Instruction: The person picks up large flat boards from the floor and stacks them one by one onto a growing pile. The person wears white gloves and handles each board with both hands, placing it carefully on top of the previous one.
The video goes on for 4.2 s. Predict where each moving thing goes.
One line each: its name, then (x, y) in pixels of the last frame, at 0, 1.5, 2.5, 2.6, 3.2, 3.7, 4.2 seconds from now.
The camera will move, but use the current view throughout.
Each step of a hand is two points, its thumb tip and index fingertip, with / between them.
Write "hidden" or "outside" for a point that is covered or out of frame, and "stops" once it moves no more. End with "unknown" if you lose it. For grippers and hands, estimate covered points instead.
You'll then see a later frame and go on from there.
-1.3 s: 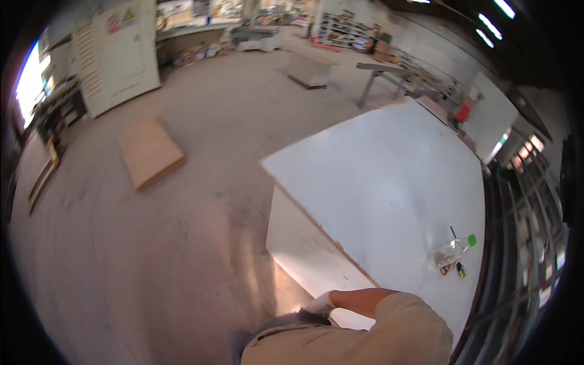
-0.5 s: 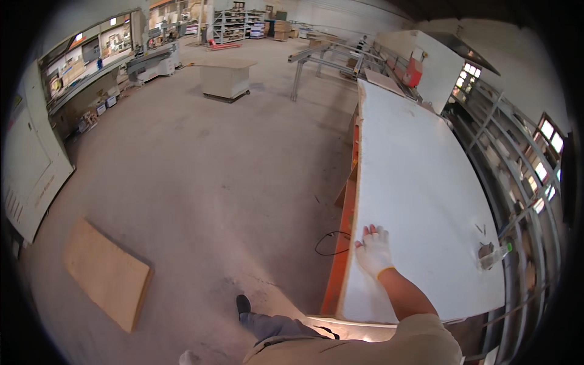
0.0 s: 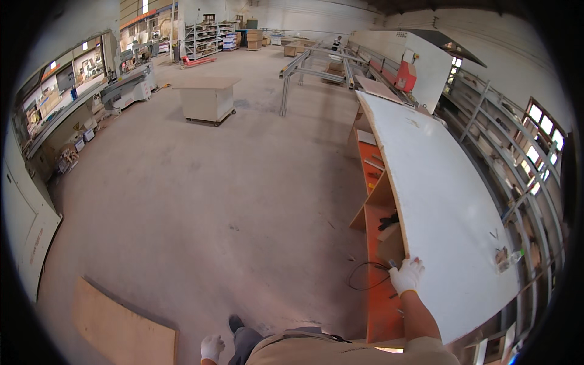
left hand: (218, 337)/(219, 337) (168, 229)/(167, 228) (184, 167)/(183, 171) (183, 157)/(182, 161) (188, 143)/(188, 147) (202, 103)/(199, 104) (220, 97)/(218, 95)
right hand: (394, 269)/(407, 262) (231, 167)/(234, 171) (242, 147)/(244, 150) (242, 137)/(244, 139) (237, 133)/(237, 137) (228, 103)/(230, 107) (227, 99)/(229, 105)

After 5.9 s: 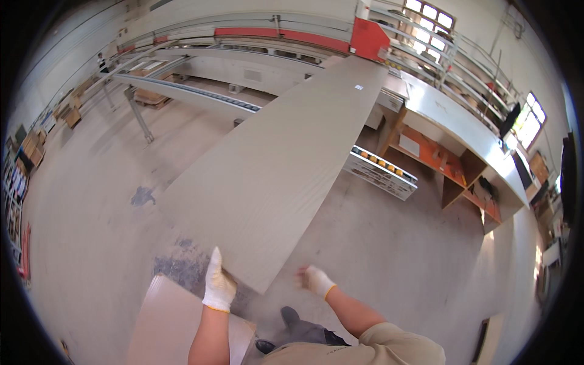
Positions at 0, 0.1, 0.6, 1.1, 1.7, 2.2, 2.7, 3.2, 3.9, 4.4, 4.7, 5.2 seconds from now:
long grey wood-grain board: (278, 164) (281, 164) (272, 204) (154, 354) (205, 331) (233, 283) (220, 297) outside outside (161, 363) outside outside
left hand: (218, 257)/(228, 250) (227, 258)/(233, 247) (215, 308)/(205, 284) outside (156, 358)/(148, 355) (178, 272)/(179, 276) (166, 285)/(172, 297) (137, 362)/outside (129, 358)/(135, 364) outside outside outside
right hand: (303, 268)/(296, 272) (323, 239)/(306, 241) (350, 190)/(335, 189) (311, 289)/(299, 272) outside (335, 268)/(325, 262) (351, 223)/(343, 222) (287, 342)/(276, 336) (260, 330)/(256, 329) (280, 336)/(283, 334) (289, 298)/(289, 299) (277, 278)/(282, 280)

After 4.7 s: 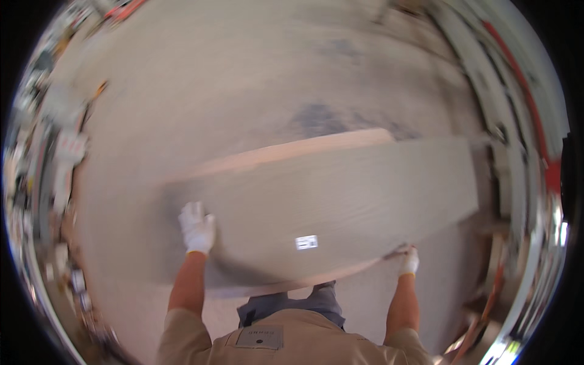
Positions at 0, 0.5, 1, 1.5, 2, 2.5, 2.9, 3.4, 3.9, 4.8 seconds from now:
long grey wood-grain board: (301, 210) (269, 218) (263, 221) (259, 222) (318, 209) (325, 202) (371, 182) (399, 191) (140, 257) (140, 257)
long grey wood-grain board: hidden hidden hidden hidden (505, 90) (505, 90) (505, 90) (508, 143) (515, 184) (447, 218)
left hand: (211, 215)/(199, 202) (189, 284)/(197, 285) (158, 275)/(168, 280) (159, 281)/(169, 278) (155, 276)/(165, 280) (164, 268)/(161, 274) (335, 155)/(328, 140) (486, 136)/(480, 137) (488, 200)/(487, 199) (323, 277)/(328, 230)
right hand: (416, 249)/(410, 248) (427, 229)/(420, 232) (431, 228)/(424, 225) (430, 224)/(423, 223) (425, 226)/(421, 230) (423, 228)/(419, 234) (408, 225)/(405, 232) (398, 224)/(394, 230) (408, 246)/(405, 245) (487, 262)/(484, 253)

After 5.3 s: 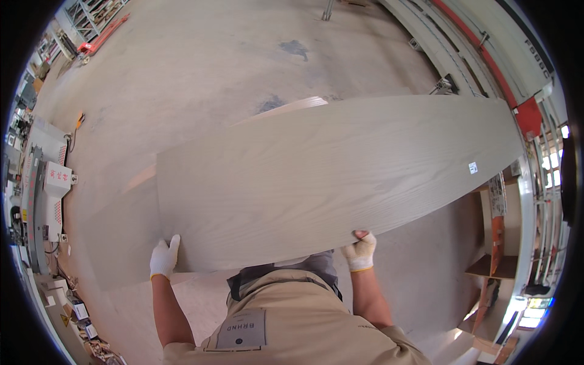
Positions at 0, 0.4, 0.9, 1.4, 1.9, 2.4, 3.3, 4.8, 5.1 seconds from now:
long grey wood-grain board: (333, 178) (343, 179) (372, 172) (350, 182) (273, 198) (268, 188) (276, 173) (285, 168) (219, 170)
left hand: (176, 236)/(169, 246) (227, 181)/(214, 172) (343, 114)/(327, 109) (310, 118)/(288, 123) (188, 156)/(178, 167) (182, 154)/(170, 165) (201, 156)/(191, 149) (223, 140)/(220, 138) (220, 141)/(215, 150)
right hand: (358, 233)/(355, 216) (283, 260)/(285, 257) (389, 217)/(381, 210) (388, 218)/(379, 213) (302, 246)/(295, 244) (293, 232)/(287, 231) (300, 232)/(297, 231) (312, 221)/(310, 227) (321, 223)/(313, 229)

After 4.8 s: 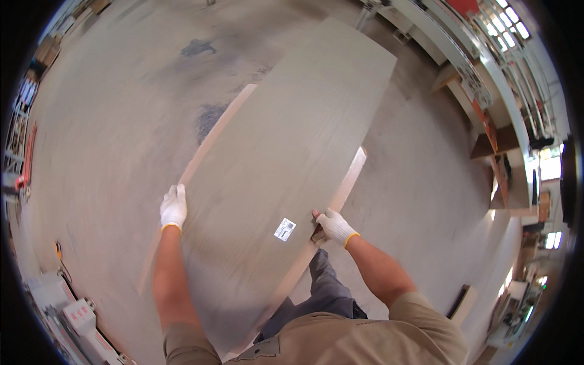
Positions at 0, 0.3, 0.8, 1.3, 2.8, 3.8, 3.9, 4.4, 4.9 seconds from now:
long grey wood-grain board: (260, 192) (196, 247) (190, 261) (256, 195) (162, 358) (162, 358) (162, 358) hidden hidden
long grey wood-grain board: hidden hidden hidden outside (414, 39) (260, 217) (256, 223) (333, 146) (366, 99)
left hand: (181, 190)/(177, 189) (179, 197)/(180, 206) (179, 216)/(180, 222) (175, 217)/(171, 219) (399, 80)/(392, 83) (201, 316)/(202, 316) (201, 319)/(204, 325) (206, 239)/(195, 239) (270, 89)/(260, 110)
right hand: (316, 212)/(317, 216) (326, 208)/(321, 217) (321, 205)/(315, 212) (271, 279)/(269, 282) (413, 94)/(404, 89) (385, 180)/(370, 172) (373, 192)/(359, 183) (321, 255)/(313, 249) (442, 107)/(430, 106)

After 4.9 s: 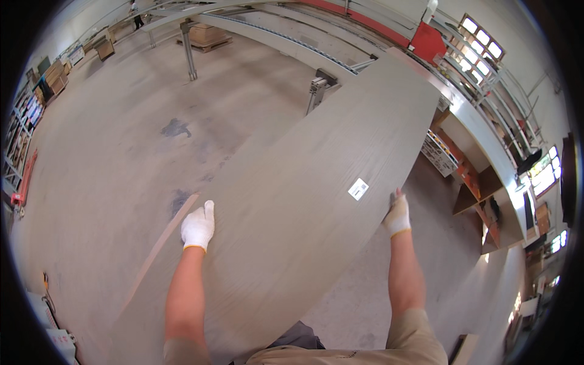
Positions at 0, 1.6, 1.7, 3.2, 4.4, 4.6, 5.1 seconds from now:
long grey wood-grain board: (306, 201) (206, 283) (206, 283) (201, 290) (193, 278) stops
grey wood-grain board: hidden (176, 32) (176, 32) (176, 32) (176, 32) (330, 82) (352, 103)
left hand: (209, 202)/(206, 217) (114, 312)/(116, 323) (114, 312)/(117, 322) (140, 306)/(137, 306) (178, 340)/(164, 341) (191, 331)/(177, 330) (286, 242)/(277, 228)
right hand: (395, 190)/(383, 189) (266, 291)/(266, 290) (267, 290)/(267, 289) (233, 340)/(233, 338) (334, 163)/(321, 167) (339, 134)/(328, 136) (360, 157)/(357, 156)

